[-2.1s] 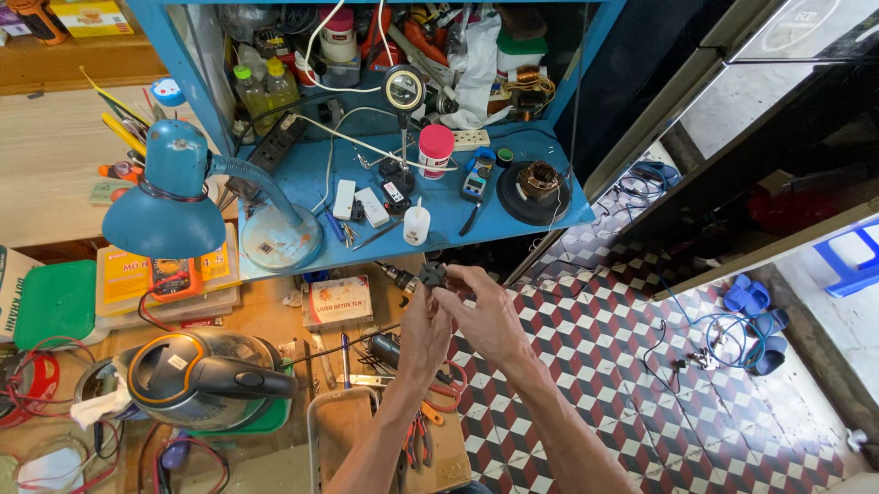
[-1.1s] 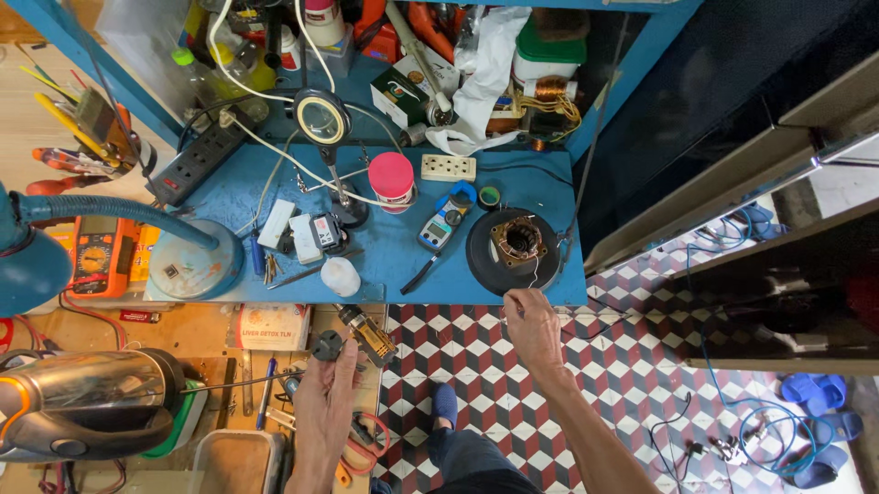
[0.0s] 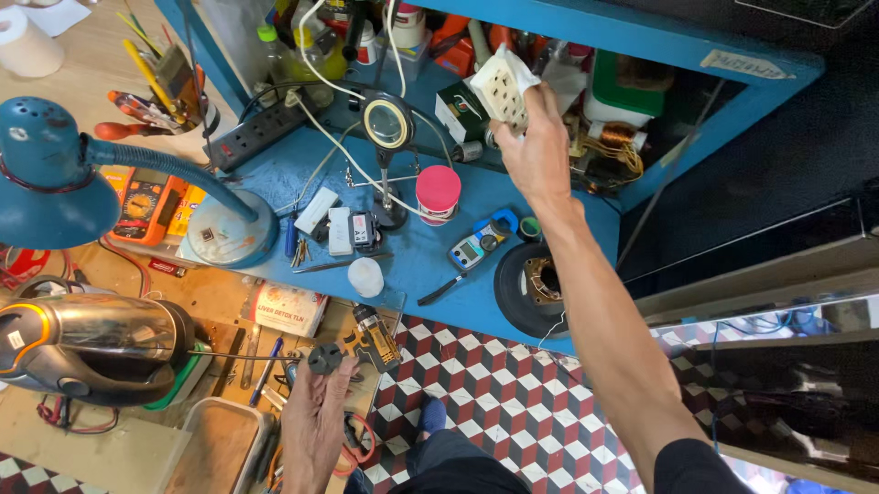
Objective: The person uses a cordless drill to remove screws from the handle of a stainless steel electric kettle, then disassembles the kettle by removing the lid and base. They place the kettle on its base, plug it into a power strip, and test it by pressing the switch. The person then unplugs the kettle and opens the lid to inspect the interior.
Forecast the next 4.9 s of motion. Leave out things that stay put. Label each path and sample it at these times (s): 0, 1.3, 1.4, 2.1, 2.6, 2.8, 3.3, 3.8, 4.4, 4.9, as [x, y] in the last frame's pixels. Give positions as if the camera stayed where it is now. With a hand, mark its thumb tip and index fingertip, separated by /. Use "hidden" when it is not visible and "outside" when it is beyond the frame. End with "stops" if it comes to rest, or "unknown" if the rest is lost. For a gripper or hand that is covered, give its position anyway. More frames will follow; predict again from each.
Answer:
black power plug with cord: [324, 358] [341, 363] [377, 351] [457, 324] [441, 323] [435, 323] [427, 319] [433, 314] [434, 300] [433, 262]
white power strip: [501, 96] [424, 302] [427, 300] [435, 307] [435, 307] [432, 300] [428, 298] [433, 298] [442, 292] [447, 253]
white tissue sheet: [511, 71] [415, 205] stops
left hand: [344, 367]/[345, 358] [358, 365]/[329, 320] [390, 355]/[362, 316] [410, 317]/[402, 308] [435, 307]/[435, 303] [425, 305]/[420, 287] [419, 304]/[417, 282] [423, 299]/[425, 280] [421, 282]/[426, 277] [389, 397]/[377, 350]
right hand: [499, 129]/[524, 88] [449, 297]/[426, 274] [452, 290]/[429, 272] [445, 333]/[439, 337] [437, 326]/[439, 349] [432, 331]/[434, 351] [430, 326]/[439, 344] [433, 320]/[442, 329] [432, 307]/[443, 315] [430, 280]/[446, 270]

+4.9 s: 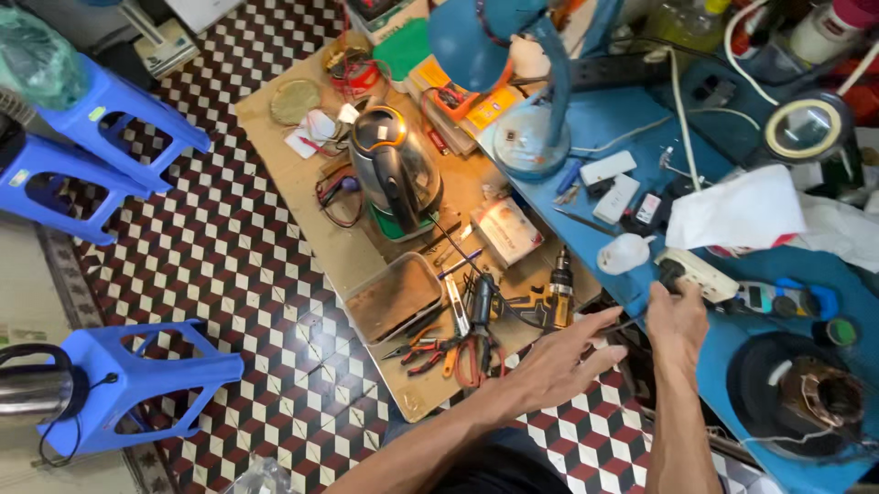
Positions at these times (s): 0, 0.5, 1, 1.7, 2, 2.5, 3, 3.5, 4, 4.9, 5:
white power strip: [698, 274] [717, 281] stops
left hand: [613, 349]/[611, 306] [393, 247]/[395, 237] [388, 198]/[402, 200] [347, 161]/[373, 102] [341, 165]/[377, 107] [362, 115]/[391, 105] [366, 114]/[395, 114] stops
right hand: [654, 285]/[670, 288] [559, 369]/[574, 366] [417, 325]/[428, 319] [406, 207]/[419, 193] [400, 199]/[409, 188] [400, 188]/[408, 182] [391, 173]/[412, 178] [394, 172]/[415, 184] [391, 176]/[411, 179] [399, 185]/[413, 182] [398, 187]/[413, 183]

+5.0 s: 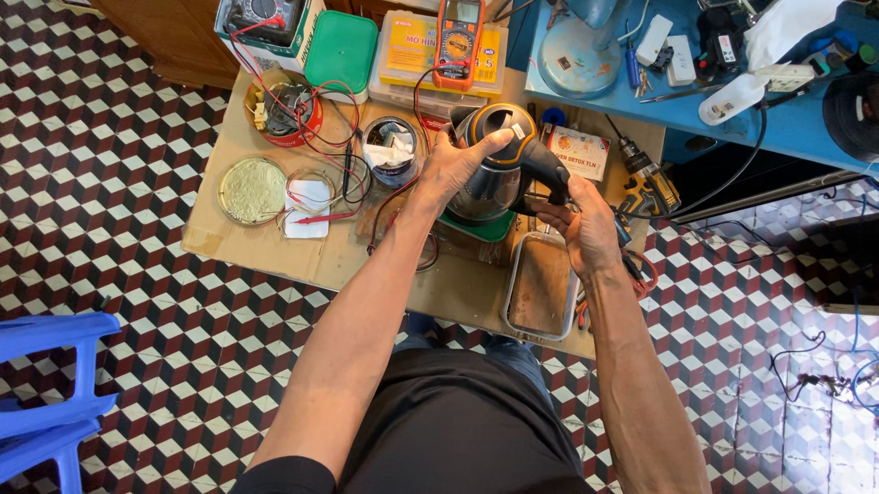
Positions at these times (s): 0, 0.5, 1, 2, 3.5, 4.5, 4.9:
black power plug with cord: [764, 96] [764, 96] [764, 96] [746, 101] [775, 111] [830, 144] [743, 218]
white power strip: [786, 77] [786, 77] [786, 77] [786, 77] [792, 84] [806, 91] [806, 91]
stainless steel electric kettle: [492, 159] [496, 167] [475, 179] stops
left hand: [505, 140]/[464, 128] [507, 136]/[463, 123] [584, 246]/[586, 242] [716, 202]/[715, 218] [783, 82]/[734, 106] [808, 173]/[760, 163] [749, 291]/[711, 291]
right hand: [578, 180]/[559, 172] [602, 210]/[581, 201] [691, 289]/[664, 284] [733, 125]/[746, 126] [758, 126]/[757, 126] [803, 163]/[789, 165] [722, 245]/[713, 243]

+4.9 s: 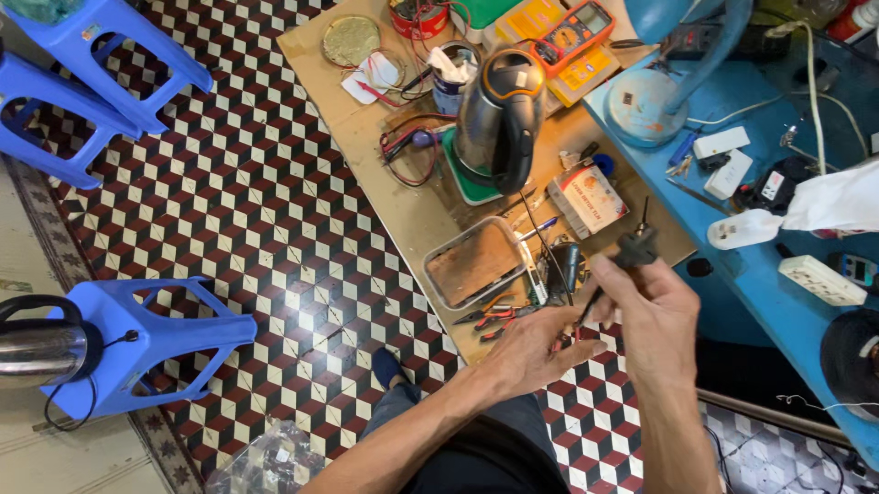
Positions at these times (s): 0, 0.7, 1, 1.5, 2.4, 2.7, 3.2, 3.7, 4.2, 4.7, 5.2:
black power plug with cord: [636, 250] [414, 223] [567, 194] [664, 243] [515, 234] [531, 225] [537, 186] [543, 178] [568, 175] [534, 149] hidden
left hand: [600, 347]/[577, 332] [440, 300]/[441, 295] [497, 306]/[504, 298] [500, 213]/[502, 212] [494, 187]/[495, 191] [480, 180]/[475, 186] [483, 175]/[487, 156] [466, 163]/[469, 148] [455, 178]/[467, 170] [446, 175]/[463, 180] [433, 191]/[443, 193]
right hand: [604, 265]/[602, 263] [429, 246]/[430, 240] [563, 208]/[560, 200] [645, 219]/[650, 221] [502, 239]/[514, 233] [525, 230]/[527, 225] [529, 202]/[524, 192] [522, 186]/[552, 173] [554, 161]/[563, 163] [531, 119]/[562, 119] [486, 107]/[523, 64]

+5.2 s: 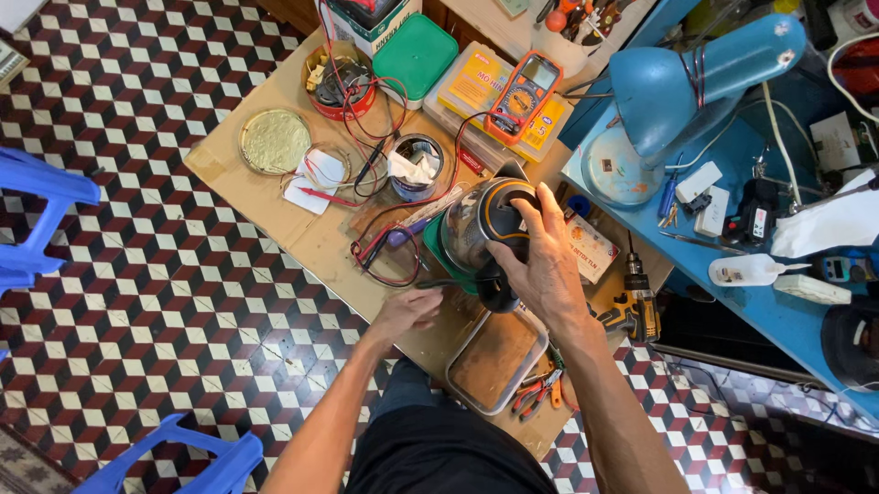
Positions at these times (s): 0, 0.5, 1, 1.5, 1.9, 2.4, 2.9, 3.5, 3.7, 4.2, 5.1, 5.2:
stainless steel electric kettle: [488, 229] [496, 227] [506, 200] [503, 198] [503, 197] [506, 199] [508, 200] [512, 202] [512, 199] [488, 220] stops
left hand: [430, 301]/[435, 293] [454, 220]/[460, 203] [489, 221]/[507, 203] [486, 228]/[490, 227] [484, 241]/[479, 240] [481, 239]/[478, 239] [482, 240]/[479, 240] [482, 239]/[480, 240] [487, 240]/[484, 241] [495, 232]/[492, 234] stops
right hand: [490, 249]/[515, 199] [490, 237]/[533, 208] [489, 237]/[547, 237] [496, 245]/[546, 254] [498, 246]/[548, 254] [498, 251]/[549, 259] [498, 254]/[554, 259] [502, 256]/[556, 258] [503, 254]/[557, 256] [503, 249]/[564, 252] [500, 247]/[572, 250] [500, 247]/[574, 249]

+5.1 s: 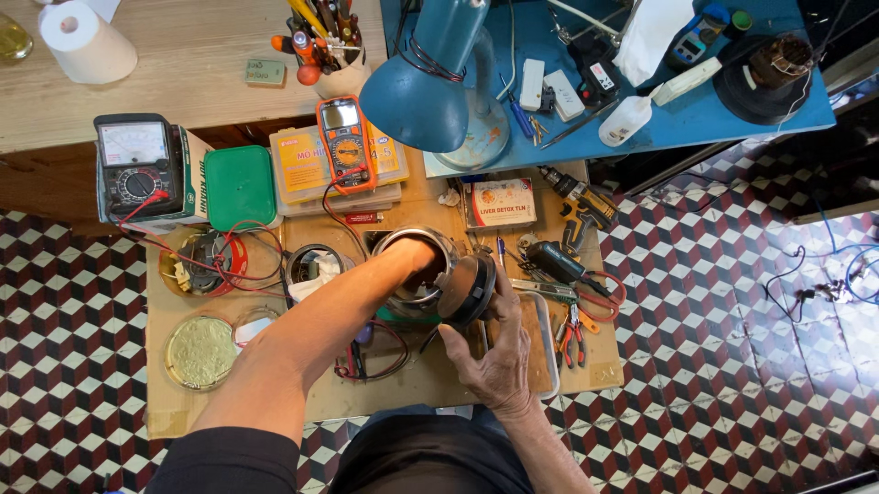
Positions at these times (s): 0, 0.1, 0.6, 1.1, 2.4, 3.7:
stainless steel electric kettle: [415, 272] [415, 270] [412, 274] [394, 287] [413, 274] [450, 295]
left hand: [438, 259]/[439, 258] [437, 259]/[439, 259] [436, 267]/[440, 265] [326, 192]/[333, 158] [376, 346]/[381, 338] [363, 275]/[374, 271]
right hand: [442, 329]/[494, 276] [442, 330]/[495, 276] [445, 324]/[499, 266] [414, 324]/[452, 273] [476, 335]/[475, 279] [515, 355]/[518, 316]

